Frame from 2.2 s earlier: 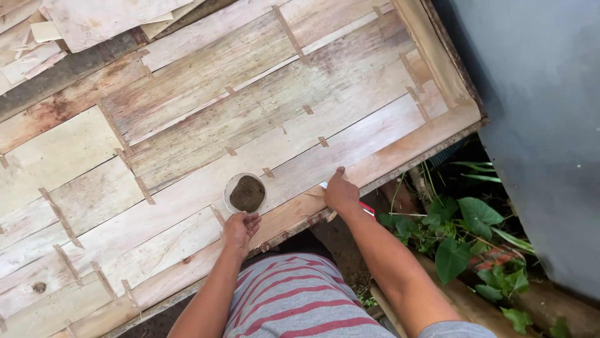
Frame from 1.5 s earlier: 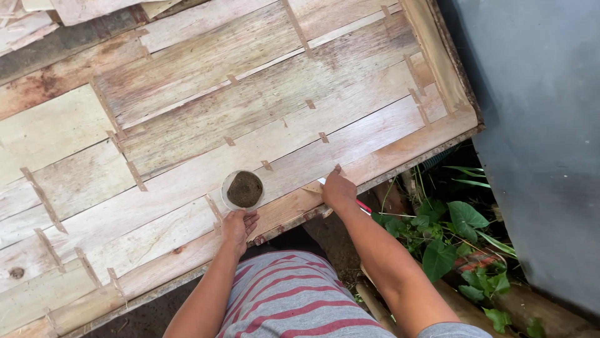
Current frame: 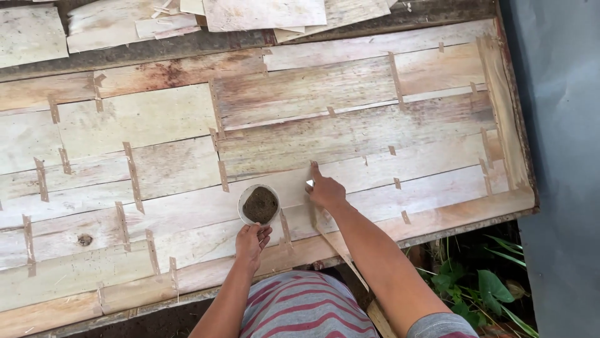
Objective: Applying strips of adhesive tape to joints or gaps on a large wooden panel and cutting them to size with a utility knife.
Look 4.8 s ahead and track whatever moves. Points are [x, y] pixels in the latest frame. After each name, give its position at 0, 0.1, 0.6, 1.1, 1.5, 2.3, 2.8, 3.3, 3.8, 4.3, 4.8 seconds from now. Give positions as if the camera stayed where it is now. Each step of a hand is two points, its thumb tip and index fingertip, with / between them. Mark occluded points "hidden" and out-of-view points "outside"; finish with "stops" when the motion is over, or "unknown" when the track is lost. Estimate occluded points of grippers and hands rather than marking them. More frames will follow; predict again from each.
round plastic cup with dark sponge: [259, 206] [258, 202] [266, 180] [265, 178] [265, 178] [265, 178] [265, 178] [265, 178] [265, 178] [265, 178] [261, 189]
red utility knife: [325, 192] [333, 197] [343, 161] [368, 98] [381, 86] [375, 83] [372, 82] [360, 129] [354, 192] [325, 213] [309, 218]
long strip of brown tape: [327, 240] [326, 237] [337, 210] [369, 149] [374, 129] [374, 124] [372, 125] [347, 156] [343, 202] [299, 218] [299, 224]
left hand: [259, 224]/[260, 226] [258, 222]/[259, 224] [273, 201]/[279, 202] [339, 117]/[329, 100] [344, 79]/[331, 64] [331, 92]/[320, 69] [313, 89]/[300, 69] [333, 116]/[321, 97] [313, 190]/[312, 186] [275, 224]/[274, 214] [262, 234]/[251, 214]
right hand: [306, 187]/[316, 165] [305, 187]/[315, 165] [328, 158]/[335, 139] [359, 97]/[362, 76] [354, 79]/[353, 57] [350, 80]/[349, 55] [349, 78]/[349, 53] [336, 107]/[335, 99] [329, 176]/[326, 170] [293, 193]/[296, 187] [283, 197]/[284, 198]

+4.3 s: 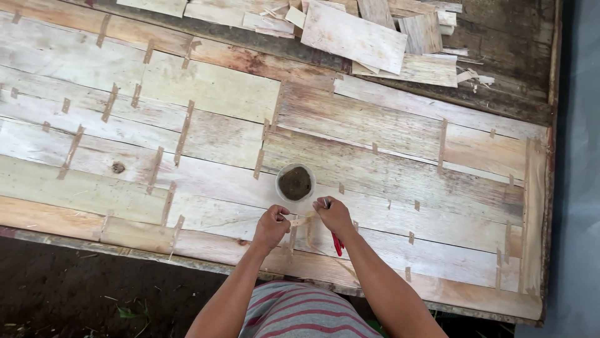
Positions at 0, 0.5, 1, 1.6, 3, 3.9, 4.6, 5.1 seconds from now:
round plastic cup with dark sponge: [295, 183] [287, 189] [266, 196] [211, 180] [188, 171] [188, 171] [183, 180] [137, 213]
red utility knife: [335, 237] [319, 235] [296, 244] [231, 231] [276, 115] [256, 107] [206, 209] [178, 239]
long strip of brown tape: [310, 230] [307, 236] [278, 227] [215, 210] [271, 177] [244, 92] [235, 188] [211, 222]
left hand: [287, 225]/[289, 217] [273, 229]/[269, 208] [260, 235]/[250, 214] [187, 205]/[190, 188] [236, 101]/[236, 78] [233, 103]/[234, 87] [179, 187]/[182, 178] [130, 224]/[134, 209]
right hand: [313, 205]/[317, 202] [303, 205]/[303, 206] [273, 214]/[275, 218] [219, 194]/[222, 203] [254, 101]/[258, 101] [246, 100]/[251, 101] [202, 171]/[201, 179] [166, 199]/[168, 206]

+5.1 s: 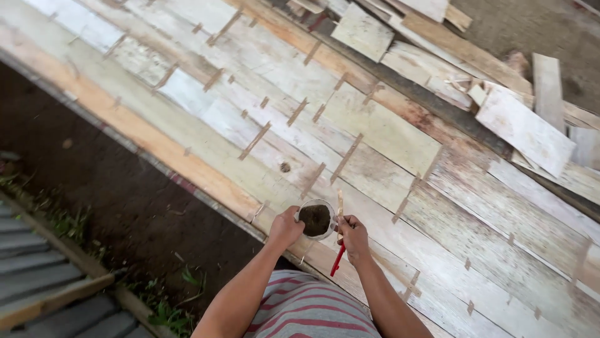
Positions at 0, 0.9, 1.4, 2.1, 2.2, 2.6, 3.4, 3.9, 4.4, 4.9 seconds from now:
round plastic cup with dark sponge: [315, 220] [220, 187] [149, 142] [118, 80] [120, 73] stops
red utility knife: [338, 255] [246, 216] [186, 175] [154, 117] [170, 121] [208, 113] [207, 107] [206, 108] [182, 131] [153, 101]
long strip of brown tape: [375, 253] [248, 169] [184, 127] [163, 82] [180, 86] [216, 149] [214, 142] [211, 147] [184, 98] [139, 89]
left hand: [301, 225]/[300, 211] [208, 192]/[211, 181] [131, 145]/[137, 137] [109, 75]/[106, 68] [132, 73]/[131, 58] [186, 94]/[203, 85] [193, 100]/[211, 88] [193, 102]/[210, 90] [165, 69]/[175, 63] [126, 81]/[127, 66]
right hand: [339, 217]/[335, 222] [245, 181]/[243, 187] [183, 141]/[183, 147] [160, 89]/[158, 94] [175, 94]/[180, 94] [210, 108]/[212, 111] [207, 103]/[209, 106] [204, 105]/[206, 107] [180, 109]/[184, 112] [143, 98]/[149, 105]

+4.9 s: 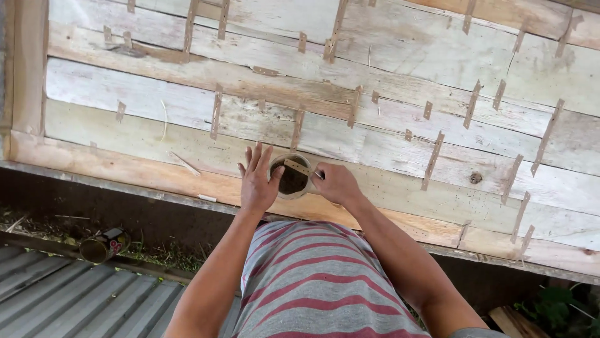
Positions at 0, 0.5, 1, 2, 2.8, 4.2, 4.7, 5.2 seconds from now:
red utility knife: [322, 176] [320, 176] [351, 184] [326, 171] [344, 178] [350, 178] [366, 188] [406, 177]
long strip of brown tape: [297, 167] [302, 167] [308, 168] [306, 169] [309, 165] [366, 166] [367, 166] [360, 171]
left hand: [285, 168]/[271, 147] [295, 158]/[281, 139] [298, 156]/[281, 138] [300, 163]/[285, 144] [301, 167]/[286, 144] [369, 149]/[385, 136] [369, 152]/[384, 135] [365, 163]/[381, 144]
right hand: [313, 178]/[317, 180] [314, 179]/[316, 177] [326, 171]/[326, 171] [317, 165]/[321, 161] [314, 164]/[317, 162] [384, 149]/[383, 154] [387, 152]/[383, 155] [413, 151]/[413, 151]

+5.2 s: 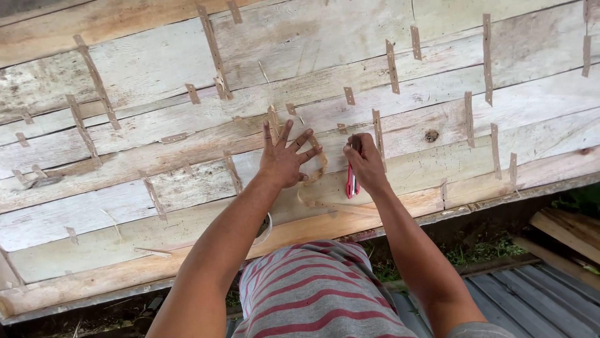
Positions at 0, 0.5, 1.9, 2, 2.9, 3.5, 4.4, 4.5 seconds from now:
red utility knife: [352, 175] [370, 163] [364, 160] [364, 160] [337, 191] [337, 168] [336, 160] [335, 155]
left hand: [308, 178]/[317, 149] [309, 182]/[319, 153] [310, 186]/[320, 156] [309, 186]/[319, 156] [307, 177]/[314, 138] [298, 141]/[299, 113] [312, 132]/[298, 91] [312, 134]/[299, 91]
right hand: [347, 147]/[349, 145] [332, 148]/[331, 150] [326, 149]/[327, 150] [324, 147]/[325, 149] [317, 170]/[326, 171] [315, 139]/[328, 143] [313, 136]/[325, 135] [314, 139]/[325, 137]

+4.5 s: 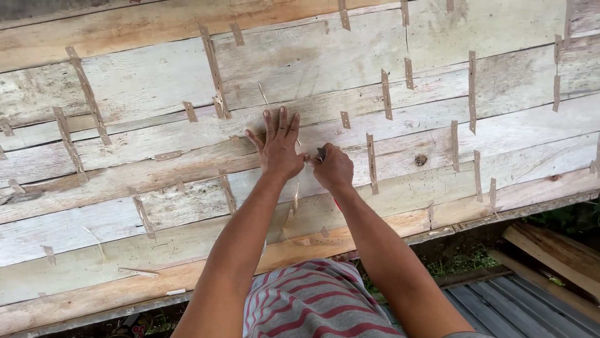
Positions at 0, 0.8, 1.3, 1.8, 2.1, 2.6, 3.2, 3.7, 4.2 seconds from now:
red utility knife: [330, 177] [326, 175] [314, 170] [280, 132] [279, 132] [279, 133] [281, 135] [282, 133] [286, 134]
left hand: [308, 156]/[297, 114] [301, 154]/[295, 116] [271, 164]/[265, 135] [272, 165]/[266, 135] [272, 164]/[265, 134] [273, 165]/[266, 134] [271, 168]/[263, 135] [234, 150]/[221, 124] [241, 137]/[203, 103]
right hand: [310, 161]/[320, 159] [307, 154]/[320, 156] [286, 140]/[296, 139] [277, 141]/[283, 134] [280, 145]/[283, 134] [282, 148]/[282, 135] [282, 147]/[285, 134] stops

